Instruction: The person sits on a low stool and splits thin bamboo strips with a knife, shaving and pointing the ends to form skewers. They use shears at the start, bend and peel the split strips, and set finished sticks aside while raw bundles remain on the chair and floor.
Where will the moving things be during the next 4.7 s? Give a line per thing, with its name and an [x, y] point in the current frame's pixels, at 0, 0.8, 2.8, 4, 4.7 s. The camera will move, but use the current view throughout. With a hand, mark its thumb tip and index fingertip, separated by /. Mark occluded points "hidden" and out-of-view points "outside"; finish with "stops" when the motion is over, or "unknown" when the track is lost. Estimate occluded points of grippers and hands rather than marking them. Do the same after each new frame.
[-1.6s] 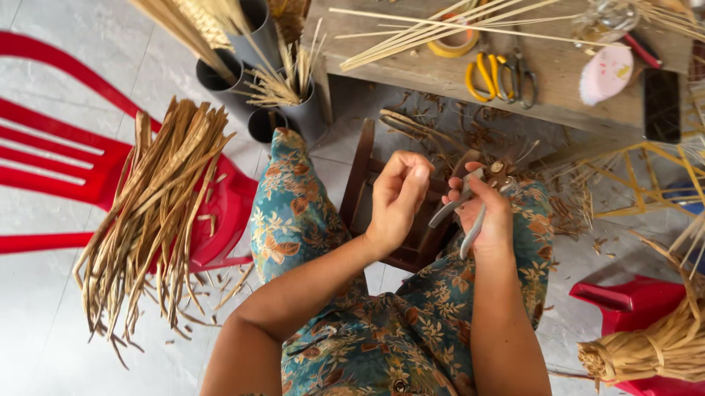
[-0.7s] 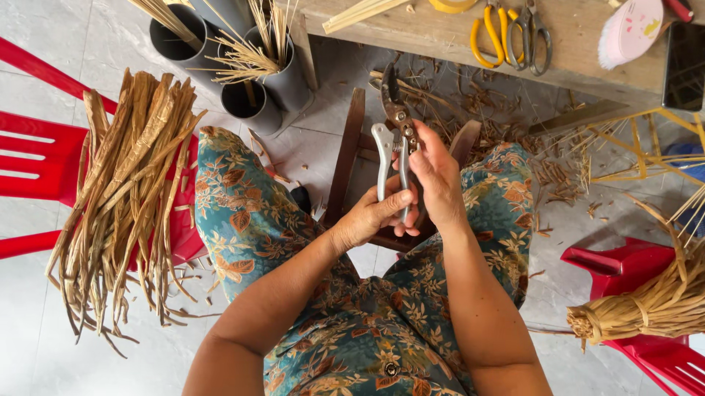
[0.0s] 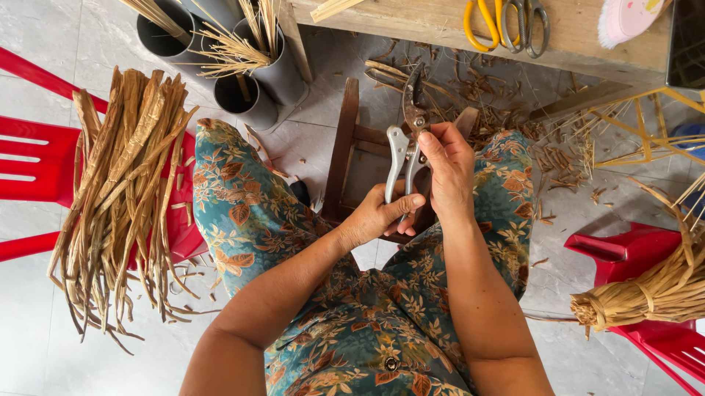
pruning shears with grey handles: [409, 137] [254, 101] hidden hidden hidden
left hand: [419, 197]/[410, 211] [273, 90]/[276, 91] [329, 85]/[333, 76] [387, 109]/[391, 110] [405, 110]/[407, 106]
right hand: [427, 135]/[423, 133] [413, 136]/[407, 129] unknown

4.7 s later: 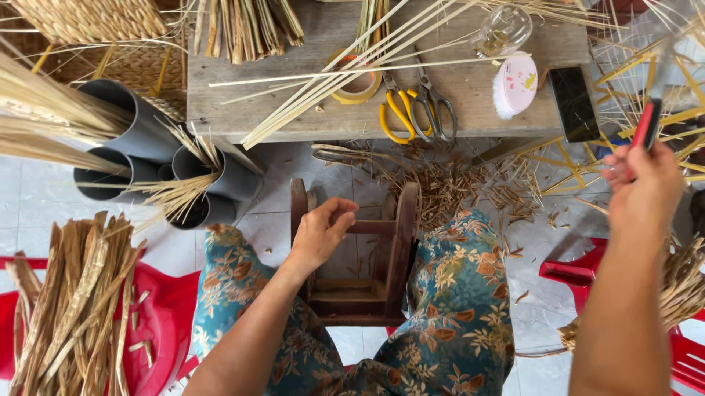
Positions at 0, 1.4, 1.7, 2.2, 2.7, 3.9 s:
knife with black and red handle: [653, 101] [459, 212] [431, 215] [403, 316] [446, 307] [438, 347]
long bamboo strip: [358, 69] [358, 69] [245, 78] [195, 325] outside outside
left hand: [351, 215]/[353, 208] [300, 84]/[298, 79] [236, 204]/[229, 204] [215, 374]/[220, 371] outside outside
right hand: [630, 147]/[633, 138] [450, 218]/[440, 199] [424, 210]/[411, 197] [390, 325]/[364, 291] [435, 290]/[410, 293] [448, 358]/[412, 314]

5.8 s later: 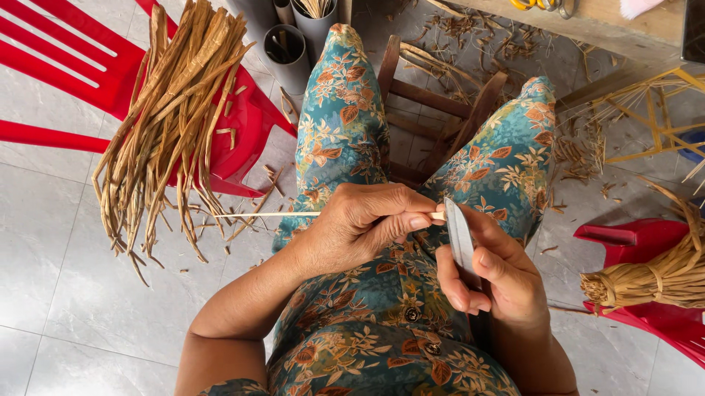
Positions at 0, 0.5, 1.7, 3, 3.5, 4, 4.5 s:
knife with black and red handle: [465, 262] [467, 268] [462, 261] [465, 258] [458, 251] [481, 246] [484, 238]
long bamboo strip: [328, 215] [329, 216] [327, 214] [329, 232] [321, 228] [337, 225] [373, 211]
left hand: [426, 223]/[439, 210] [428, 236]/[438, 224] [432, 238]/[438, 225] [422, 240]/[431, 234] [425, 247]/[423, 242] [416, 239]/[417, 239] [409, 221]/[405, 223]
right hand: [489, 251]/[446, 205] [495, 258]/[446, 221] [488, 265]/[456, 228] [488, 255]/[447, 234] [481, 249]/[456, 235] [506, 240]/[473, 201] [504, 224]/[470, 183]

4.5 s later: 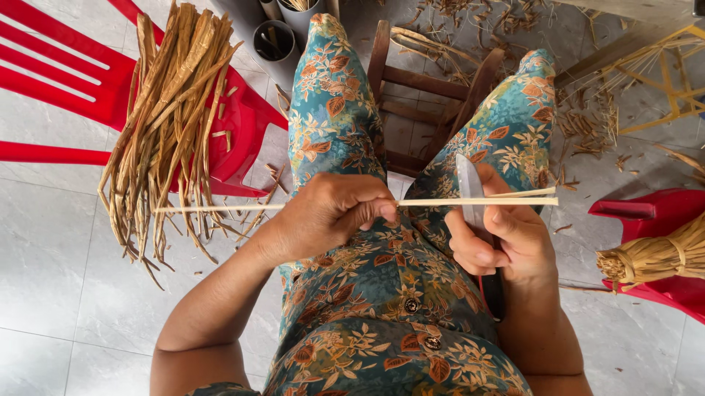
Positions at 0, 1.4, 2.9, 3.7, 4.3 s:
knife with black and red handle: [476, 223] [459, 170] [533, 139] [613, 129] [538, 135]
long bamboo strip: [358, 204] [499, 121] [509, 145] [527, 164] [453, 193]
left hand: [396, 211]/[393, 214] [413, 220]/[410, 236] [419, 204]/[414, 225] [396, 239]/[403, 247] [468, 184]/[466, 207]
right hand: [495, 207]/[458, 167] [443, 183]/[482, 156] [503, 148]/[529, 116] [588, 134]/[605, 108] [523, 150]/[541, 123]

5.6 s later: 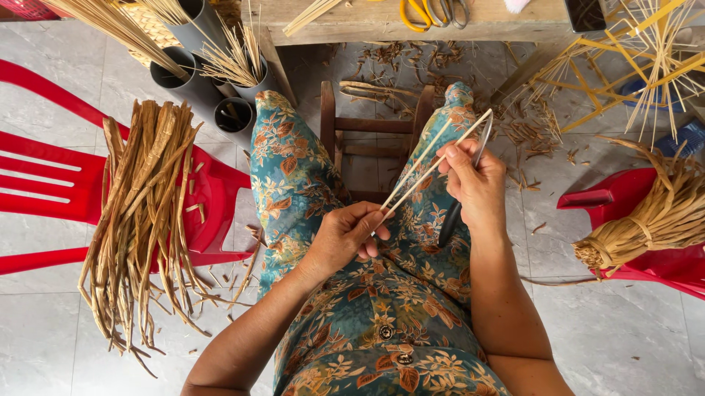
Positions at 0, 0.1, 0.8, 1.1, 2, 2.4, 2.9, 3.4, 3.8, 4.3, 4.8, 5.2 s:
knife with black and red handle: [469, 178] [467, 179] [432, 188] [474, 169] [519, 145] [533, 141] [544, 147] [519, 152] [488, 149] [424, 180] [410, 250] [396, 237]
long bamboo strip: [394, 206] [394, 205] [390, 192] [410, 180] [441, 110] [517, 58] [451, 49] [380, 99] [336, 130] [366, 168] [331, 196] [311, 174]
thin split bamboo strip: hidden hidden hidden hidden [278, 162] [269, 169] [396, 150] [349, 134] [367, 137] stops
left hand: [377, 213]/[389, 212] [377, 214]/[387, 208] [376, 210]/[380, 197] [371, 216]/[377, 201] [268, 192]/[275, 186] [341, 167]/[354, 160] [399, 155]/[411, 148] [400, 146]/[410, 133] [409, 161]/[424, 148] [367, 178]/[376, 152] [312, 202]/[320, 194] [304, 190]/[315, 185]
right hand: [451, 150]/[444, 156] [449, 150]/[443, 156] [408, 166]/[403, 162] [467, 134]/[460, 145] [566, 99]/[549, 104] [580, 106]/[571, 102] [596, 117]/[585, 113] [562, 121]/[547, 119] [519, 117]/[502, 114] [411, 153]/[393, 155] [405, 214]/[374, 213] [390, 229]/[375, 210]

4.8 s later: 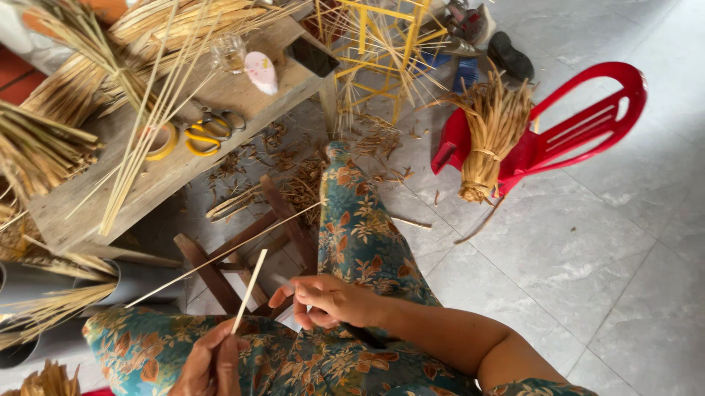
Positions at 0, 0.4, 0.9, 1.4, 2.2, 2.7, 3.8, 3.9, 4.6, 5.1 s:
knife with black and red handle: [325, 310] [316, 306] [321, 309] [298, 329] [334, 337] [332, 342] [332, 341] [332, 341] [325, 340] [321, 339]
long bamboo strip: [239, 319] [227, 307] [242, 323] [242, 362] [215, 393] outside stops
left hand: [224, 340]/[228, 326] [231, 325]/[239, 312] [242, 342]/[250, 317] [249, 354]/[249, 336] [277, 337]/[274, 325] [270, 353]/[268, 342] [270, 358]/[268, 347] [271, 358]/[269, 347] [272, 352]/[270, 341] [272, 351]/[270, 340]
right hand: [296, 288]/[275, 306] [303, 305]/[283, 299] [314, 308]/[281, 291] [303, 335]/[269, 313] [332, 319]/[291, 310] [327, 326]/[292, 329] [336, 327]/[298, 329] [338, 328]/[299, 329] [330, 327]/[293, 329] [326, 326]/[290, 327]

